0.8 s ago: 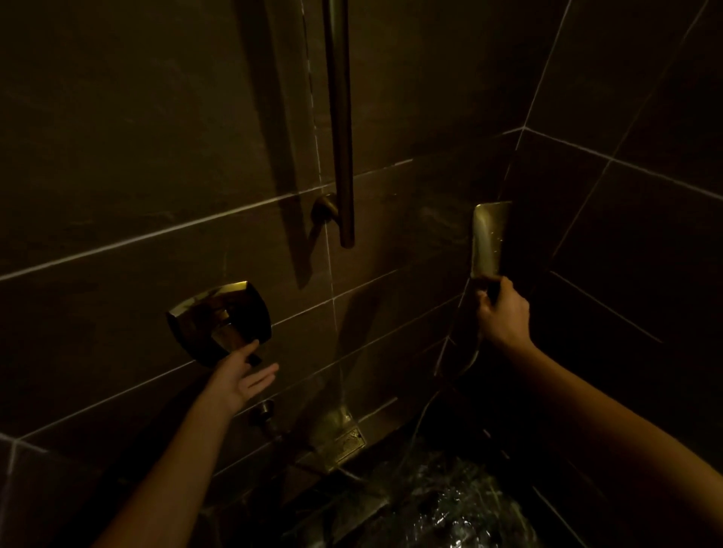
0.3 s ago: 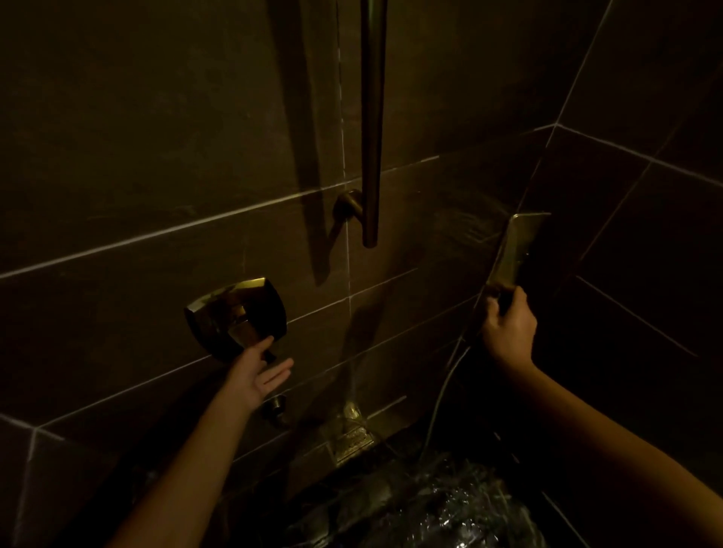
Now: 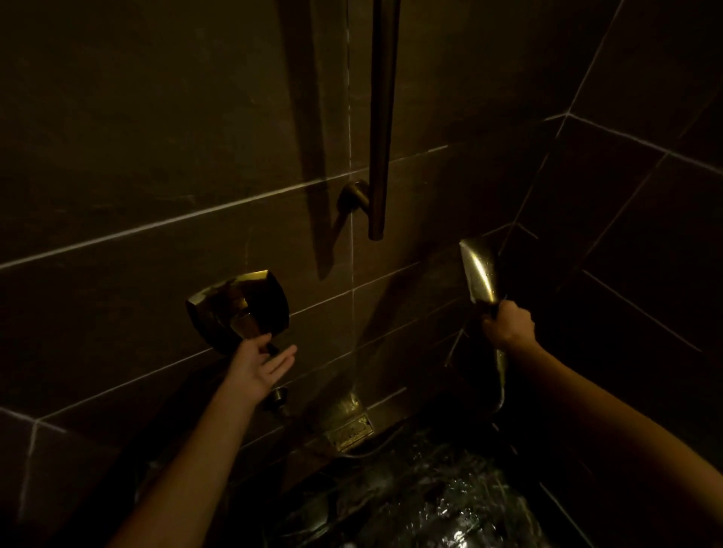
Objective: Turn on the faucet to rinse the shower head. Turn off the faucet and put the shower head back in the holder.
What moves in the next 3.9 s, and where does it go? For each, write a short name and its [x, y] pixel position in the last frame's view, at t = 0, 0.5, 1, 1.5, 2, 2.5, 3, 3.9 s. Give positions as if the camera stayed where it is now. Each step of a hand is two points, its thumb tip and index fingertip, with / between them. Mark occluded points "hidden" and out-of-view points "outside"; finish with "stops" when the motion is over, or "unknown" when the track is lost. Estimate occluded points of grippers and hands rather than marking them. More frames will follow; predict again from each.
rectangular chrome handheld shower head: [483, 287] [484, 282] [482, 274] [497, 273] [556, 259] [634, 207] [657, 167] outside
left hand: [276, 338]/[269, 335] [277, 343]/[262, 334] [285, 338]/[275, 330] [275, 351]/[267, 342] [400, 336]/[403, 331] [557, 297]/[556, 275] [608, 280]/[612, 264] [550, 52]/outside
right hand: [486, 319]/[497, 313] [481, 315]/[490, 307] [478, 309]/[485, 297] [492, 305]/[492, 289] [545, 280]/[533, 274] [613, 239]/[601, 223] [642, 203]/[624, 187] outside

